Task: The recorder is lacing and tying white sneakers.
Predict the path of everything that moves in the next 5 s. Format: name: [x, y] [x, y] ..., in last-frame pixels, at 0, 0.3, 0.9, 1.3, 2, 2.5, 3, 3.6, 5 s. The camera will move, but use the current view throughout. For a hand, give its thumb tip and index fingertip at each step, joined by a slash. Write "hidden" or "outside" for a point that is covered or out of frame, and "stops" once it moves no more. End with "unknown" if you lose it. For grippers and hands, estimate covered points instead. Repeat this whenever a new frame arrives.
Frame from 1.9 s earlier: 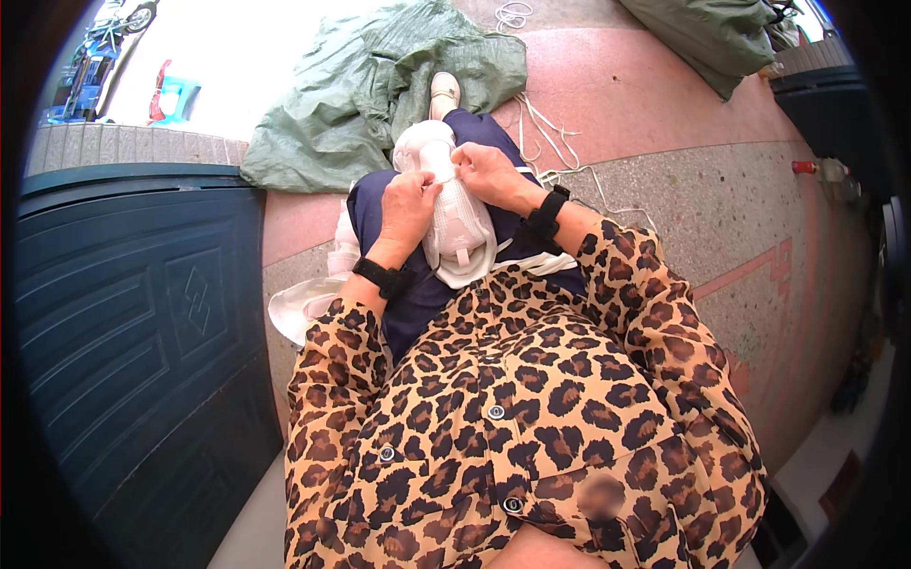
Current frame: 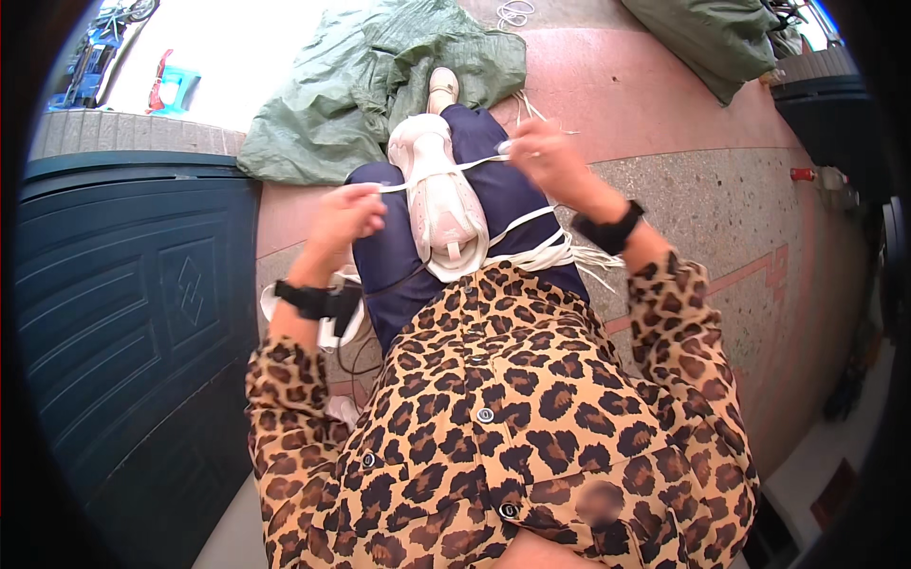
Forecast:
white flat shoelace: [436, 174] [437, 174] [436, 174] [437, 175] [429, 179] [428, 171] [451, 166] [454, 167] [443, 152]
left hand: [378, 198]/[380, 191] [411, 194]/[410, 195] [412, 181]/[408, 183] [422, 198]/[413, 188] [417, 191]/[416, 184] [418, 185]/[418, 178] [464, 201]/[461, 197] [443, 174]/[444, 172] [451, 158]/[455, 138]
right hand: [518, 151]/[512, 148] [473, 179]/[475, 180] [468, 180]/[466, 180] [466, 186]/[470, 179] [458, 193]/[455, 186] [433, 193]/[437, 187] [476, 179]/[476, 187] [460, 159]/[444, 160] unknown

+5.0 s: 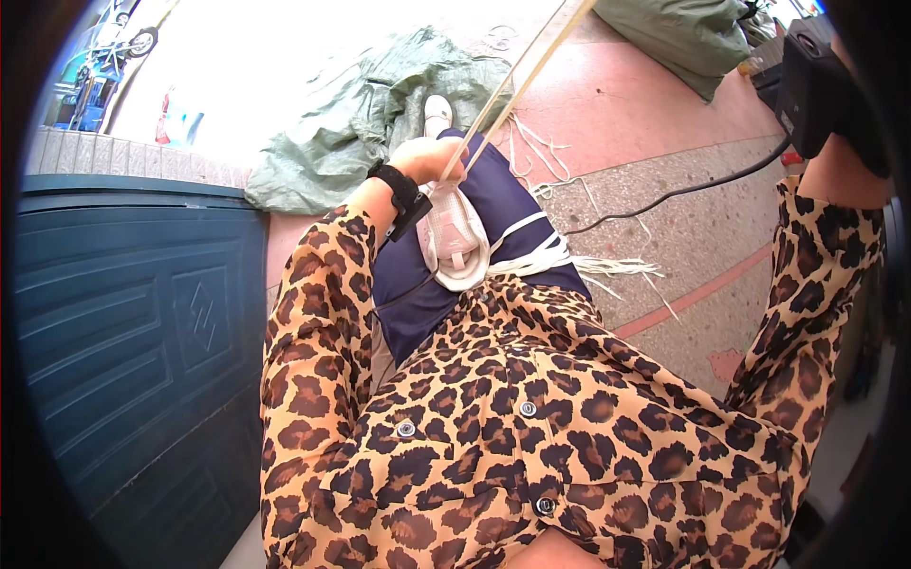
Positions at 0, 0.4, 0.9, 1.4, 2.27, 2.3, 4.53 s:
white flat shoelace: [455, 168] [434, 181] [435, 183] [438, 199] stops
left hand: [457, 177]/[459, 158] [454, 157]/[453, 148] [425, 203]/[431, 184] [115, 297]/[118, 299] [409, 218]/[407, 220] [407, 216]/[404, 218] [413, 186]/[411, 171]

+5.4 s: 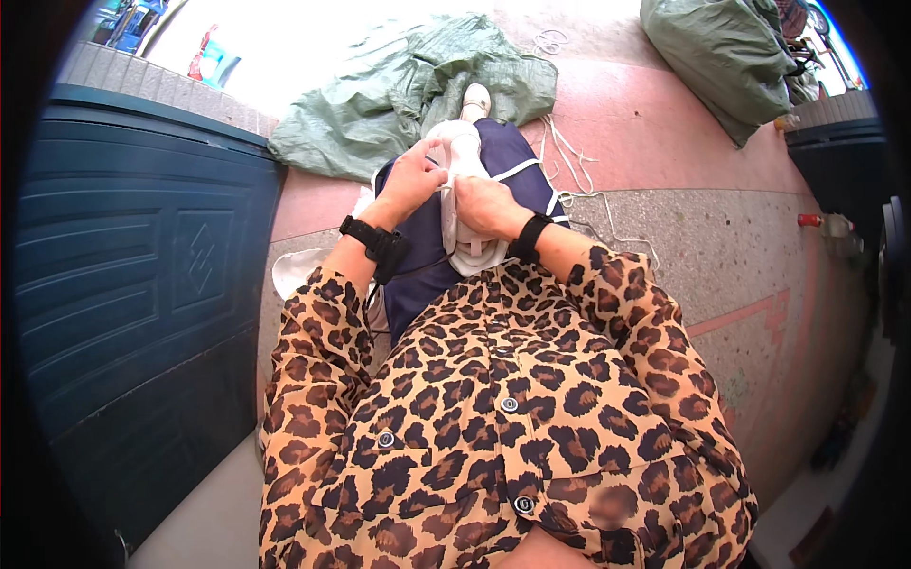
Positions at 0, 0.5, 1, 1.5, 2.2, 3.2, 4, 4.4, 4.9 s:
white flat shoelace: [458, 176] [478, 177] [466, 177] [465, 183] [464, 183] [469, 183] [474, 189] stops
left hand: [443, 173]/[440, 144] [444, 173]/[448, 157] [217, 109]/[227, 84] [389, 176]/[392, 170] [433, 196]/[431, 199] [458, 209]/[446, 207] [450, 207]/[449, 202] [454, 200]/[453, 198] [475, 197]/[471, 197]
right hand: [460, 195]/[465, 194] outside unknown

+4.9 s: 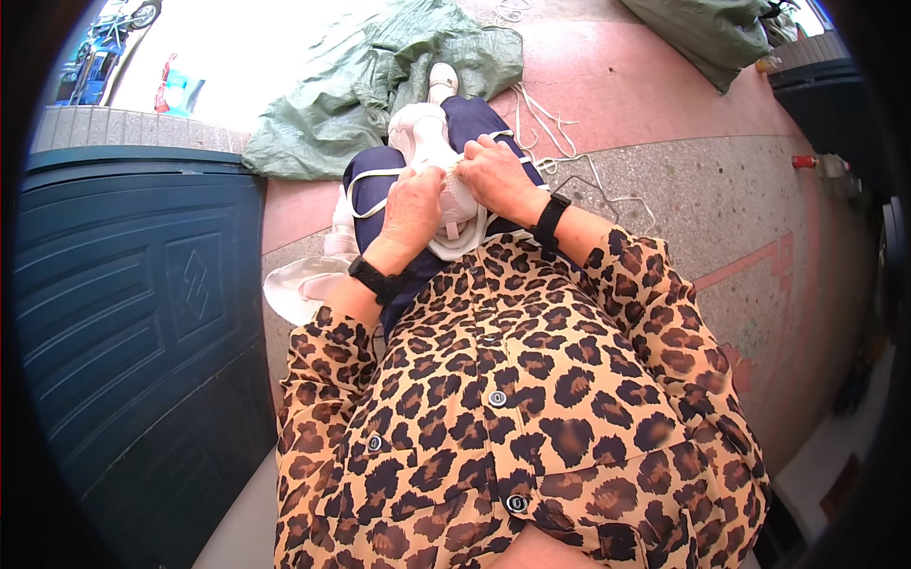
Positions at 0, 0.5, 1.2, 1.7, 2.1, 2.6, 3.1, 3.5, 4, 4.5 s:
left hand: [444, 181]/[441, 181] [427, 190]/[423, 191] [434, 189]/[427, 191] [432, 185]/[432, 170] [459, 175]/[458, 171] [438, 127]/[438, 139] [435, 139]/[429, 135] [412, 213]/[408, 198] [417, 207]/[419, 186] [429, 198]/[424, 188]
right hand: [474, 179]/[472, 178] [437, 146]/[439, 144] [466, 181]/[452, 162] [460, 180]/[450, 161] [470, 141]/[464, 129] [466, 180]/[460, 181] [457, 180]/[452, 177] [452, 179]/[443, 167] [454, 185]/[442, 167] [447, 185]/[442, 180]

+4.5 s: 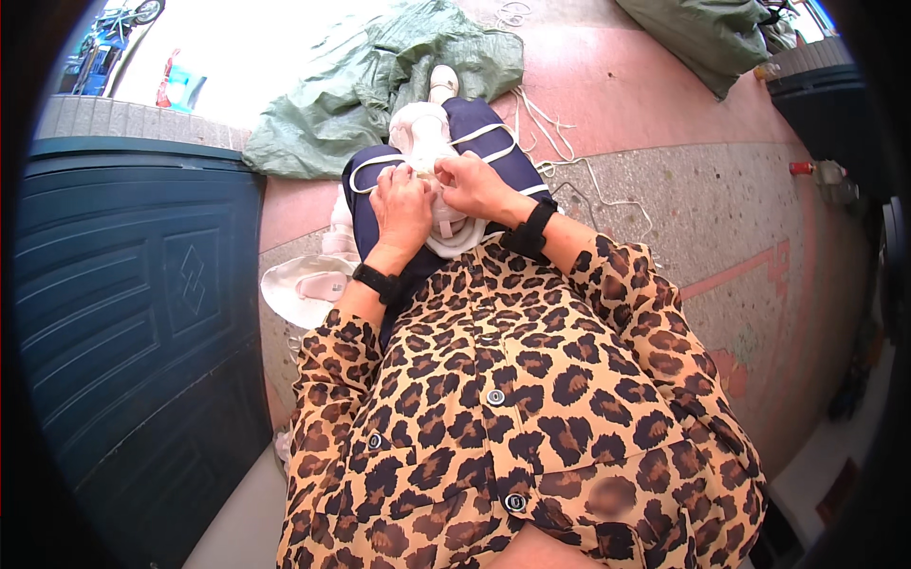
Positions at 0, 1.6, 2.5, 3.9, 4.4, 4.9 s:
left hand: [428, 197]/[423, 188] [273, 203]/[282, 199] [414, 176]/[405, 170] [163, 201]/[176, 190] [409, 205]/[410, 203] [408, 195]/[404, 197]
right hand: [446, 184]/[441, 179] [475, 140]/[481, 138] [478, 184]/[481, 187] [649, 135]/[642, 123] [486, 180]/[488, 182] [479, 191]/[474, 186]

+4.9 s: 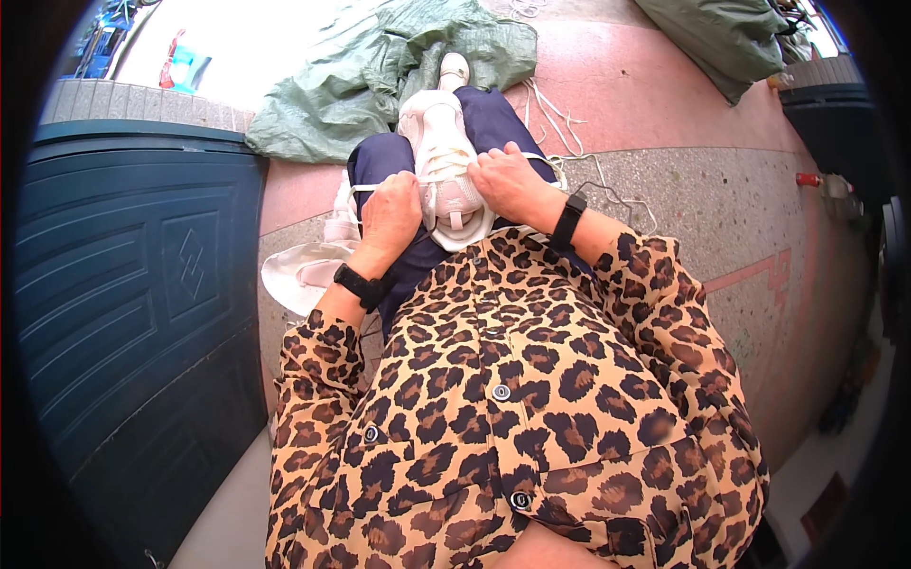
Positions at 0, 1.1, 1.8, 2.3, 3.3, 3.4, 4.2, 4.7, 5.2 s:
white flat shoelace: [444, 171] [464, 162] [464, 142] [450, 163] [449, 165] [442, 172] [460, 151] [456, 165] [451, 170]
left hand: [414, 184]/[411, 186] [453, 157]/[449, 150] [481, 115]/[475, 106] [418, 159]/[420, 135] [421, 172]/[413, 147] [409, 155]/[405, 141] [432, 150]/[445, 158] [239, 121]/[254, 116] [406, 198]/[407, 202]
right hand: [488, 183]/[483, 177] [492, 180]/[492, 172] [464, 174]/[454, 167] [556, 61]/[540, 72] [447, 191]/[446, 192] [461, 201]/[464, 205] outside [508, 183]/[504, 183] [493, 174]/[498, 178]

